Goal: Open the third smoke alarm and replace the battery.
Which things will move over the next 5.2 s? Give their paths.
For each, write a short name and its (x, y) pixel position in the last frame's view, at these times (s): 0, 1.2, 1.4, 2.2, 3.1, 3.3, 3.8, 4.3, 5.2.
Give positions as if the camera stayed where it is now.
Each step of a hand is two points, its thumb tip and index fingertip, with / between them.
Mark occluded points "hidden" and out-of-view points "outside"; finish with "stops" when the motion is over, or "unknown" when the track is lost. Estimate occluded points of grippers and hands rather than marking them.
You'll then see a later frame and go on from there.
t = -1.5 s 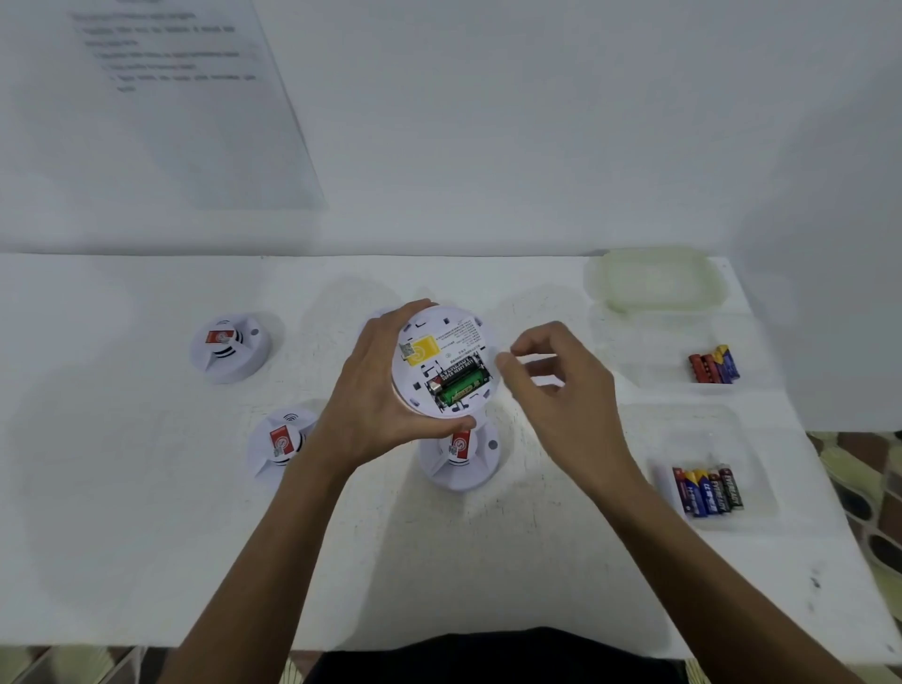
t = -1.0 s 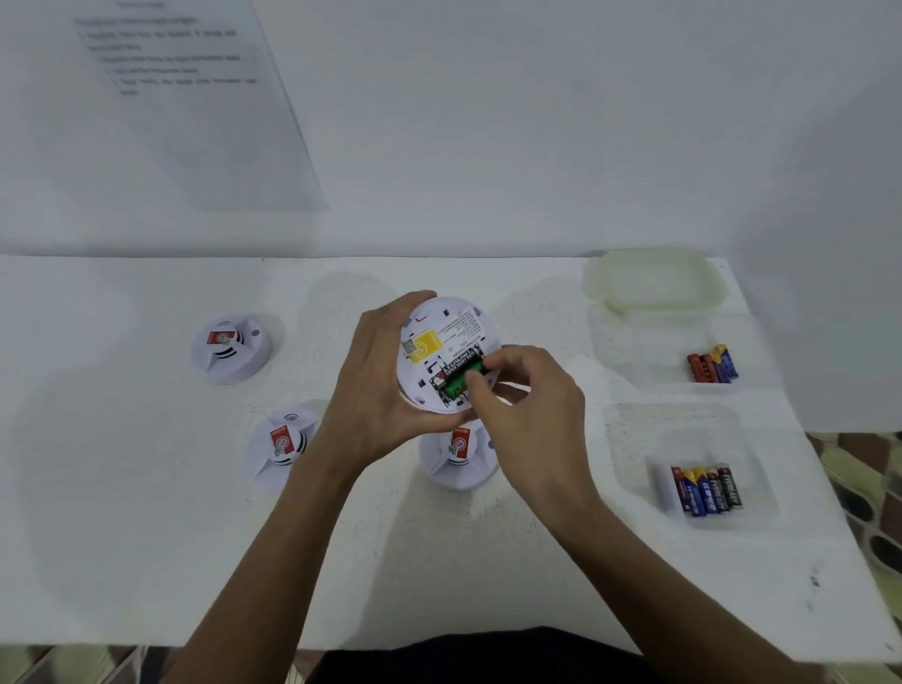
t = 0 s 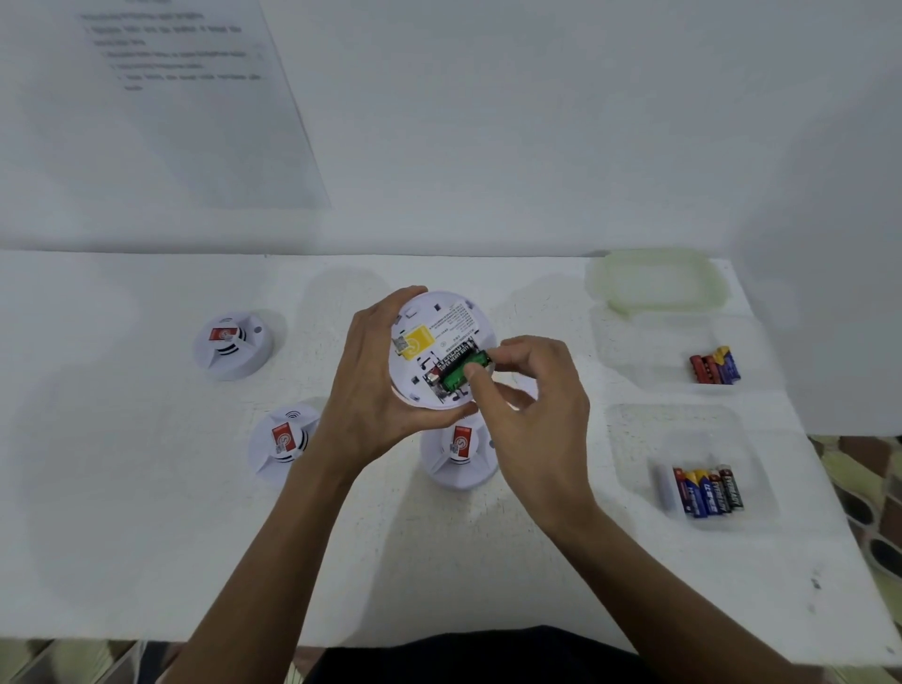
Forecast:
white round smoke alarm: (441, 351) (442, 362) (449, 374) (446, 371) (440, 364) (443, 364) (436, 362) (444, 355) (440, 372)
black AA battery: (452, 360) hidden hidden (465, 368) (471, 322) (461, 355) (444, 380) (455, 368) (451, 383)
green AA battery: (464, 371) (452, 399) (458, 412) (463, 403) (461, 391) (463, 392) (454, 395) (465, 384) (458, 397)
left hand: (480, 384)/(443, 301) (478, 410)/(449, 296) (485, 434)/(459, 320) (478, 428)/(443, 308) (469, 422)/(435, 305) (470, 425)/(437, 302) (461, 409)/(440, 297) (474, 416)/(439, 293) (467, 430)/(429, 317)
right hand: (475, 369)/(487, 357) (459, 381)/(429, 395) (465, 392)/(434, 414) (468, 371)/(463, 360) (483, 325)/(473, 301) (470, 351)/(453, 335) (456, 367)/(433, 368) (469, 361)/(444, 326) (533, 365)/(553, 346)

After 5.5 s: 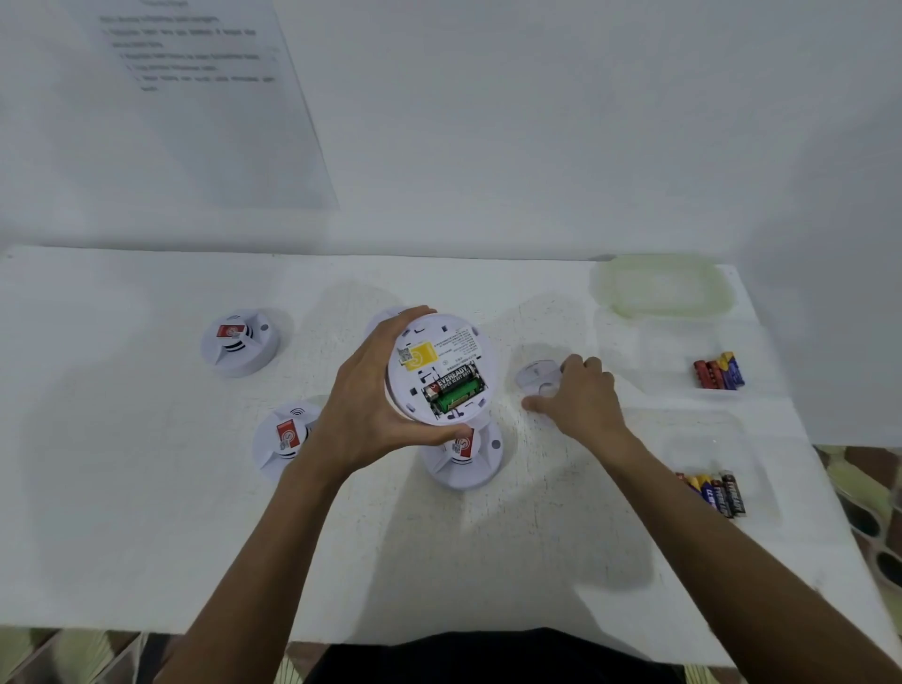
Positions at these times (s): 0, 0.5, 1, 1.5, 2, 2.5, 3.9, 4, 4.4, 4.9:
white round smoke alarm: (441, 369) (439, 372) (446, 370) (447, 371) (443, 367) (465, 353) (476, 361) stops
white plastic mounting plate: (544, 388) (540, 351) (447, 362) (439, 368) (437, 369) hidden hidden hidden hidden hidden
left hand: (469, 425)/(434, 313) (466, 429)/(432, 318) (474, 407)/(455, 310) (462, 413)/(429, 320) (470, 394)/(433, 307) (509, 400)/(461, 290) (474, 415)/(449, 306) stops
right hand: (522, 401)/(566, 374) (541, 331)/(538, 337) (440, 385)/(450, 332) (433, 391)/(444, 346) (426, 384)/(437, 333) (482, 358)/(482, 298) (521, 361)/(503, 306) (521, 363)/(503, 308) (521, 364)/(503, 310) (495, 413)/(505, 300)

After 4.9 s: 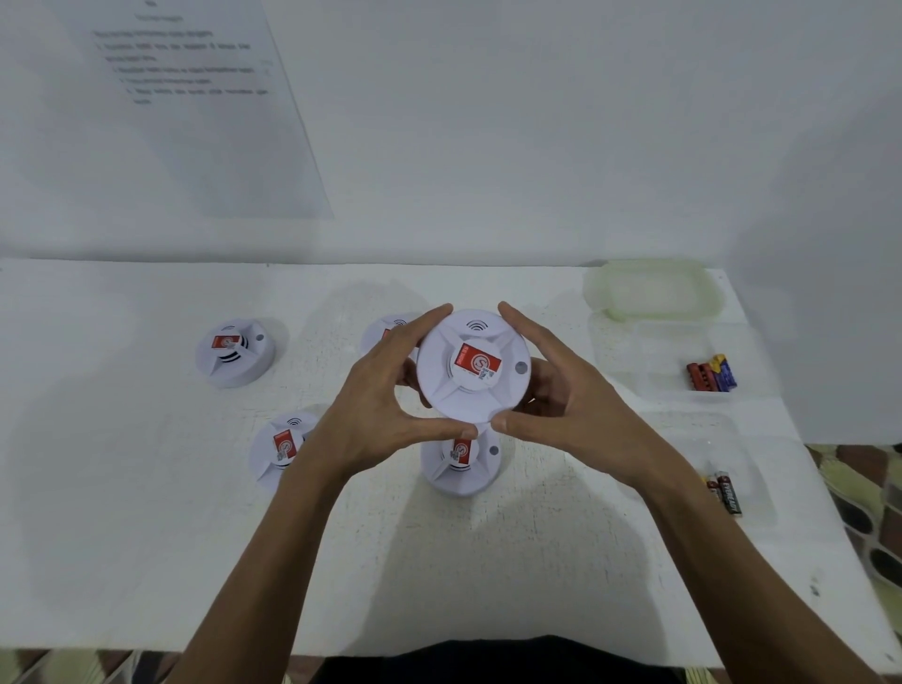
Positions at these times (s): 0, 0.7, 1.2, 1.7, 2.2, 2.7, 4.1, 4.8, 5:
white round smoke alarm: (474, 367) (478, 373) (478, 375) (479, 376) (478, 375) (477, 377) (517, 346) stops
left hand: (474, 419)/(448, 310) (472, 424)/(450, 316) (470, 426)/(449, 319) (472, 425)/(450, 319) (473, 425)/(449, 320) (469, 426)/(448, 322) (502, 383)/(494, 317) (503, 382)/(494, 323) (481, 373)/(475, 320)
right hand: (493, 419)/(501, 307) (496, 427)/(504, 315) (497, 429)/(505, 317) (495, 428)/(503, 318) (495, 427)/(502, 319) (494, 429)/(501, 320) (526, 386)/(533, 312) (536, 383)/(539, 323) (533, 342)/(537, 313)

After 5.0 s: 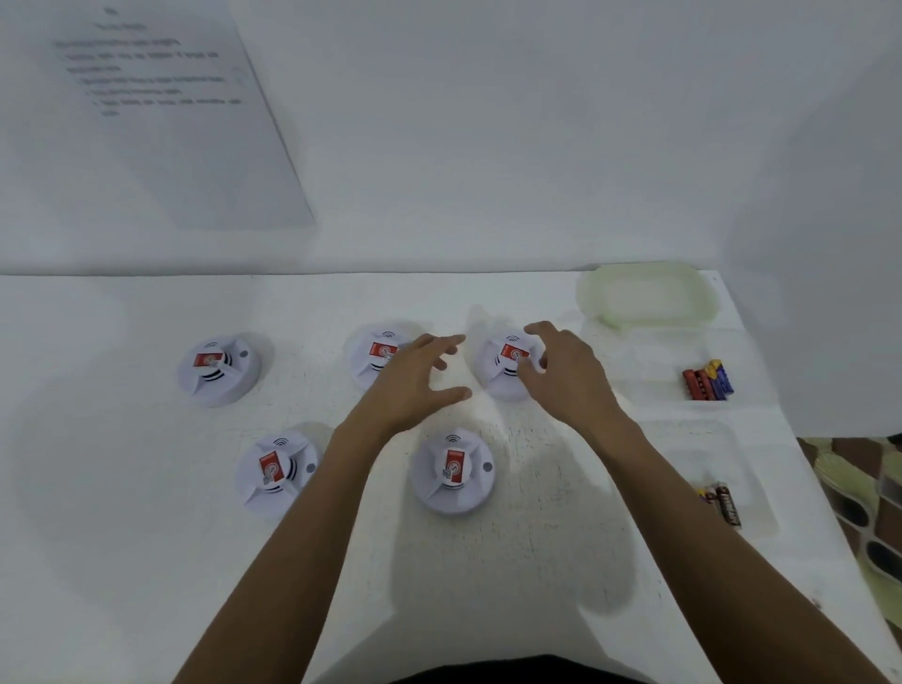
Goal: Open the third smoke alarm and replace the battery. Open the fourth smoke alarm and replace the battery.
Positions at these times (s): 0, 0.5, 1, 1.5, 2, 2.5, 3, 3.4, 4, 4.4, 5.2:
white round smoke alarm: (382, 357) (383, 362) (384, 364) (404, 383) (425, 393) (430, 397) (412, 393) (418, 402) (421, 410) (425, 406) (407, 402)
white plastic mounting plate: hidden hidden hidden (419, 377) (437, 388) (441, 392) (515, 380) (539, 452) (537, 462) hidden hidden
red AA battery: hidden hidden hidden hidden hidden hidden (428, 421) (433, 431) stops
left hand: (471, 388)/(464, 333) (397, 406)/(372, 330) (410, 409)/(388, 313) (425, 449)/(394, 323) (454, 440)/(448, 338) (461, 445)/(433, 327) (439, 450)/(401, 330) (443, 459)/(405, 337) (447, 467)/(408, 343) (454, 451)/(411, 334) (439, 439)/(392, 330)
right hand: (524, 355)/(528, 324) (419, 368)/(417, 356) (416, 358)/(410, 331) (413, 405)/(446, 349) (400, 427)/(457, 337) (413, 422)/(460, 352) (514, 368)/(522, 374) (548, 452)/(551, 461) (522, 437)/(519, 433) (455, 422)/(470, 415) (441, 420)/(464, 419)

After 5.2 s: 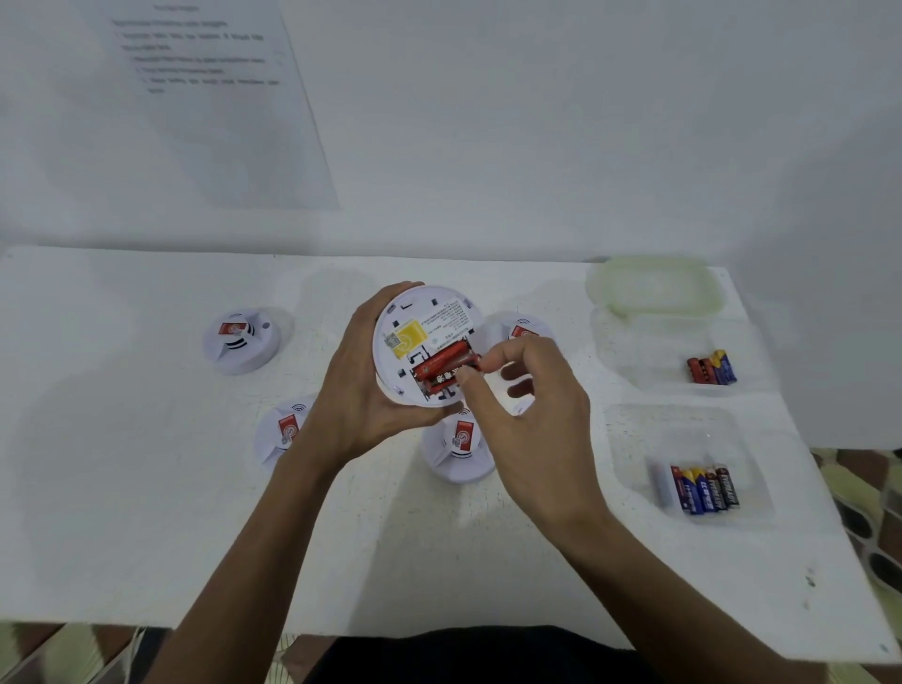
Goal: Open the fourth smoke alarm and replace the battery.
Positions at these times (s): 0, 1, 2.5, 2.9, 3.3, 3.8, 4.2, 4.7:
white round smoke alarm: (430, 347) (629, 381) (722, 417) (785, 440) (763, 425) (715, 417) (717, 421) (728, 400)
red AA battery: (451, 375) (769, 461) (779, 501) stops
red AA battery: (441, 360) (711, 395) hidden hidden (897, 438) (840, 476) (797, 499) (827, 495)
left hand: (457, 386)/(415, 289) (661, 446)/(621, 327) (736, 480)/(730, 358) (830, 517)/(774, 395) (805, 461)/(762, 361) (748, 469)/(692, 352) (751, 471)/(694, 358) (757, 445)/(706, 340)
right hand: (459, 369)/(481, 365) (766, 449)/(770, 445) (743, 435)/(719, 439) (757, 461)/(713, 458) (762, 430)/(760, 424) (765, 462)/(771, 452) (769, 474)/(749, 471) (767, 374)/(749, 372)

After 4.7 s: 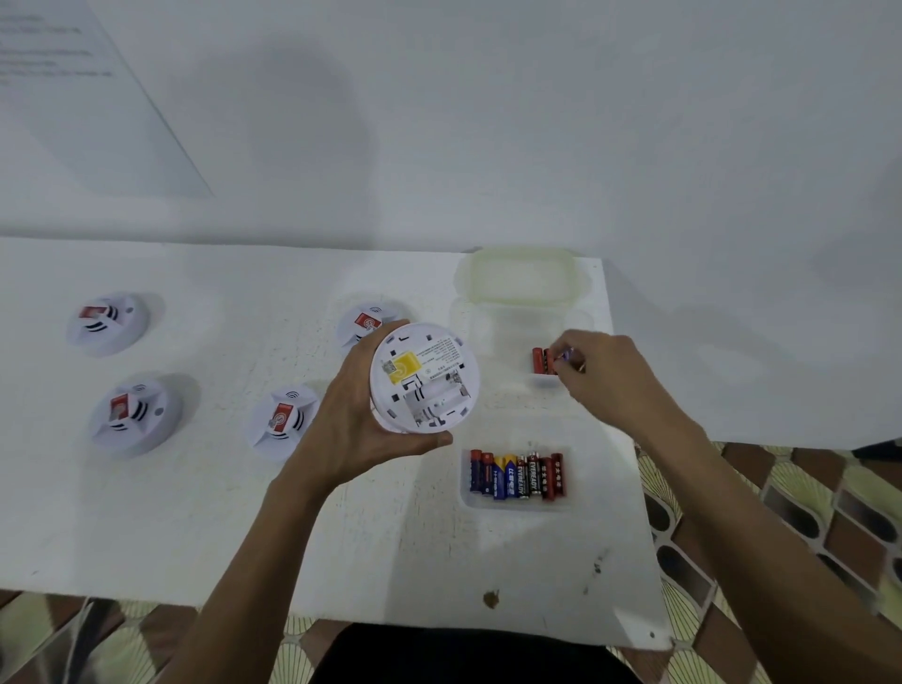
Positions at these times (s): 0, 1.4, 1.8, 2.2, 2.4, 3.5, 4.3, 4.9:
white round smoke alarm: (424, 378) (417, 367) (410, 370) (407, 367) (405, 365) (408, 369) (403, 363) (394, 360)
red AA battery: (550, 360) (465, 358) (434, 369) (430, 368) (428, 367) (421, 384) (416, 378) (410, 370)
red AA battery: (538, 361) hidden hidden hidden hidden (546, 360) (513, 330) (411, 381)
right hand: (563, 360)/(552, 358) (472, 360)/(480, 338) (445, 369)/(439, 356) (437, 374)/(404, 375) (437, 370)/(400, 379) (553, 357)/(540, 328) (517, 327)/(522, 313) (434, 371)/(434, 349)

